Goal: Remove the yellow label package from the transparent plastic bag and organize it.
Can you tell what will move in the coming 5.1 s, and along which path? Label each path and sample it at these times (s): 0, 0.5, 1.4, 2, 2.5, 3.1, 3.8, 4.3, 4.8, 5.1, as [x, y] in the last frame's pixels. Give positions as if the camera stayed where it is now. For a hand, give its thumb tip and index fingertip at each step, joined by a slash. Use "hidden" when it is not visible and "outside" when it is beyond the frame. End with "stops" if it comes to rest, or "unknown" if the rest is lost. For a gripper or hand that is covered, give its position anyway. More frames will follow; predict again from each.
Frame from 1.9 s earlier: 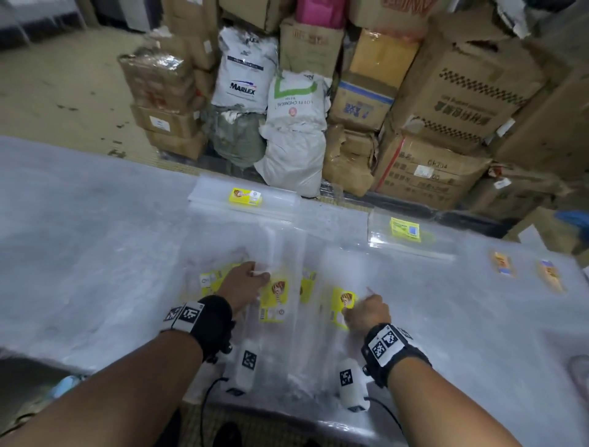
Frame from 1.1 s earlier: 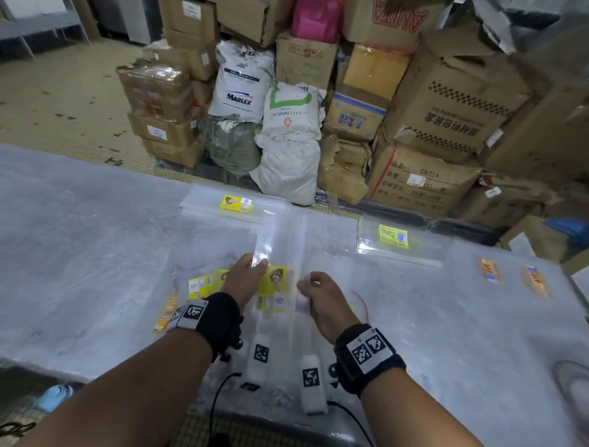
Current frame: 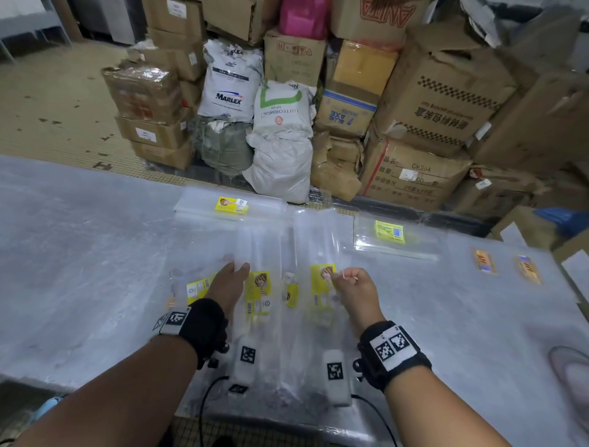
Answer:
bundle of clear bags with yellow labels: [259, 295] [260, 294] [243, 299] [249, 301] [241, 304] [251, 303] [240, 299] [225, 294] [205, 295] [186, 304]
left hand: [246, 262]/[246, 271] [259, 266]/[255, 260] [237, 276]/[235, 267] [252, 272]/[247, 267] [241, 279]/[234, 270] [237, 255]/[230, 264] [242, 285]/[231, 275] [227, 273]/[213, 266] [210, 279]/[204, 269] [169, 281]/[175, 279]
right hand: [330, 276]/[340, 277] [268, 277]/[280, 280] [345, 293]/[344, 291] [265, 291]/[271, 286] [328, 320]/[357, 314] [312, 270]/[315, 264] [297, 289]/[305, 282] [341, 308]/[346, 303] [252, 263]/[258, 260] [206, 292]/[213, 288]

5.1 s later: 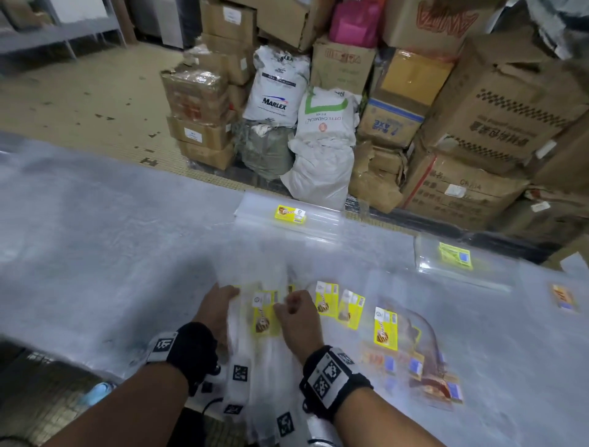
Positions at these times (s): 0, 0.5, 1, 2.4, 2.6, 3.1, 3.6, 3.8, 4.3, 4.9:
bundle of clear bags with yellow labels: [256, 315] [255, 310] [244, 297] [193, 293] [196, 291] [208, 280] [214, 287] [212, 291] [191, 296] [199, 295]
left hand: [239, 290]/[244, 289] [260, 293]/[257, 289] [246, 282]/[242, 275] [191, 278]/[191, 277] [195, 276]/[194, 276] [210, 263]/[208, 262] [200, 248]/[220, 265] [215, 273]/[214, 272] [191, 279]/[190, 275] [188, 260]/[193, 272]
right hand: [276, 305]/[284, 302] [266, 300]/[275, 295] [328, 304]/[356, 302] [267, 298]/[295, 288] [281, 295]/[293, 290] [259, 241]/[266, 240] [229, 276]/[240, 277] [226, 276]/[238, 264] [286, 293]/[321, 281] [208, 277]/[230, 256]

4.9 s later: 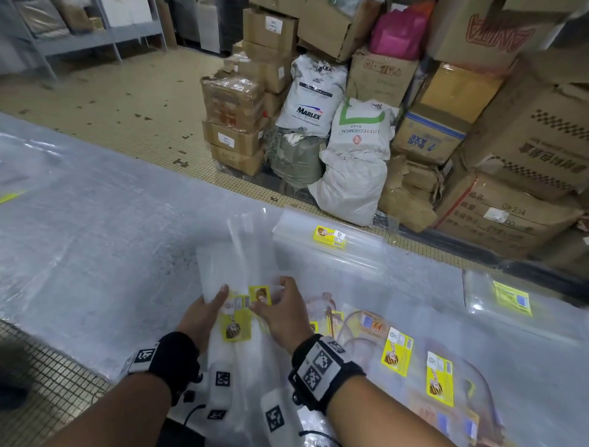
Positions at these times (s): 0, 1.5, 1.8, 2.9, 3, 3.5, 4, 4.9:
bundle of clear bags with yellow labels: [236, 320] [245, 328] [252, 324] [288, 346] [294, 351] [323, 361] [341, 359] [338, 334]
clear bag with yellow label: [440, 378] [440, 378] [440, 378] [440, 378] [440, 378] [440, 378] [440, 378] [455, 384]
clear bag with yellow label: [398, 351] [398, 351] [398, 351] [398, 351] [400, 352] [408, 356] [415, 346] hidden
left hand: [228, 283]/[230, 294] [241, 308]/[238, 302] [247, 302]/[244, 296] [281, 318]/[280, 312] [287, 322]/[289, 315] [320, 330]/[318, 324] [335, 329]/[334, 318] [342, 309]/[334, 308]
right hand: [248, 304]/[271, 282] [313, 327]/[336, 318] [317, 311]/[324, 299] [352, 331]/[366, 327] [375, 346]/[396, 342] [386, 362]/[402, 352] [410, 359]/[399, 353] [425, 353]/[434, 357]

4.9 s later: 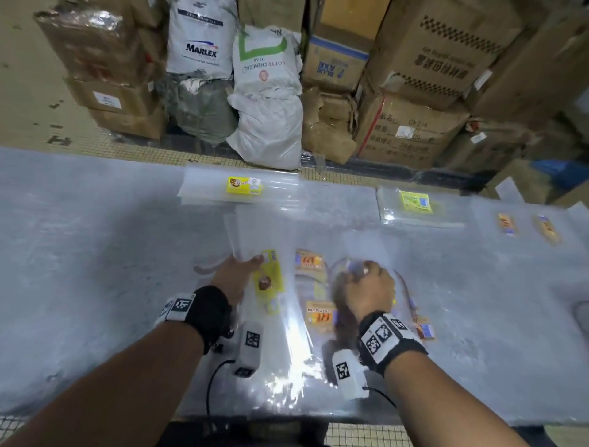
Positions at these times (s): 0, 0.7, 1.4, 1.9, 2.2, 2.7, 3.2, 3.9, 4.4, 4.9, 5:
bundle of clear bags with yellow labels: [268, 279] [276, 283] [261, 282] [262, 277] [255, 279] [261, 240] [271, 187] [282, 185] [282, 199] [282, 184] [284, 174]
clear bag with yellow label: [379, 288] [334, 266] [265, 265] hidden hidden hidden hidden hidden hidden hidden hidden
left hand: [265, 254]/[260, 255] [271, 265]/[273, 260] [257, 271]/[258, 266] [252, 268]/[252, 265] [242, 260]/[250, 258] [256, 197]/[257, 197] [278, 171]/[264, 159] [288, 179]/[267, 154] [286, 205]/[268, 183] [285, 197]/[270, 173] [287, 187]/[271, 161]
right hand: [348, 270]/[358, 271] [357, 250]/[358, 255] [291, 243]/[292, 246] [281, 252]/[283, 253] [269, 262]/[283, 255] [270, 218]/[282, 218] [288, 179]/[301, 176] [295, 184]/[311, 172] [287, 200]/[304, 182] [287, 191]/[302, 180] [290, 184]/[306, 169]

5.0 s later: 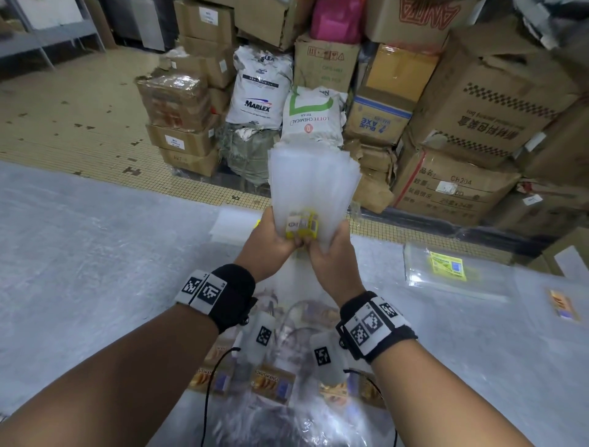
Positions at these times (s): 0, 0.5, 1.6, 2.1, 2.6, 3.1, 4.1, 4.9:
bundle of clear bags with yellow labels: [303, 227] [304, 253] [310, 242] [306, 253] [307, 254] [310, 250] [327, 293] [333, 298]
left hand: [304, 239]/[292, 213] [308, 264]/[292, 234] [304, 250]/[296, 225] [308, 256]/[294, 229] [306, 266]/[293, 242] [305, 261]/[297, 240] [307, 273]/[331, 268] [271, 274]/[280, 263]
right hand: [307, 237]/[323, 225] [304, 260]/[324, 243] [310, 249]/[325, 238] [312, 254]/[326, 239] [311, 263]/[324, 251] [316, 258]/[325, 252] [367, 304]/[399, 273] [371, 314]/[392, 313]

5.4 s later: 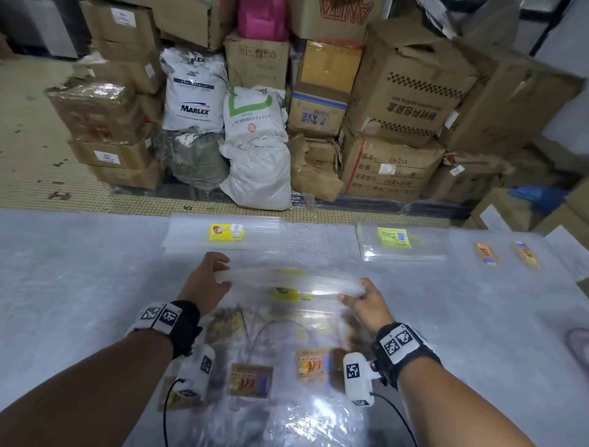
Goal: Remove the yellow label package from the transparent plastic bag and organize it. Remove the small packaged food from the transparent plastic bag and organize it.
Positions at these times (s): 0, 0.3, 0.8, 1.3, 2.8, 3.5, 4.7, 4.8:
bundle of clear bags with yellow labels: [292, 290] [294, 292] [296, 291] [312, 276] [451, 257] [386, 235] [234, 224] [234, 229]
left hand: [228, 283]/[226, 263] [229, 283]/[215, 260] [235, 283]/[222, 269] [255, 265]/[242, 255] [396, 246]/[379, 245] [330, 229]/[296, 223] [182, 216]/[168, 223] [183, 220]/[168, 231]
right hand: [339, 296]/[352, 282] [337, 298]/[348, 289] [338, 294]/[354, 279] [365, 281]/[372, 271] [500, 252]/[500, 251] [438, 222]/[439, 222] [282, 224]/[285, 220] [282, 226]/[286, 224]

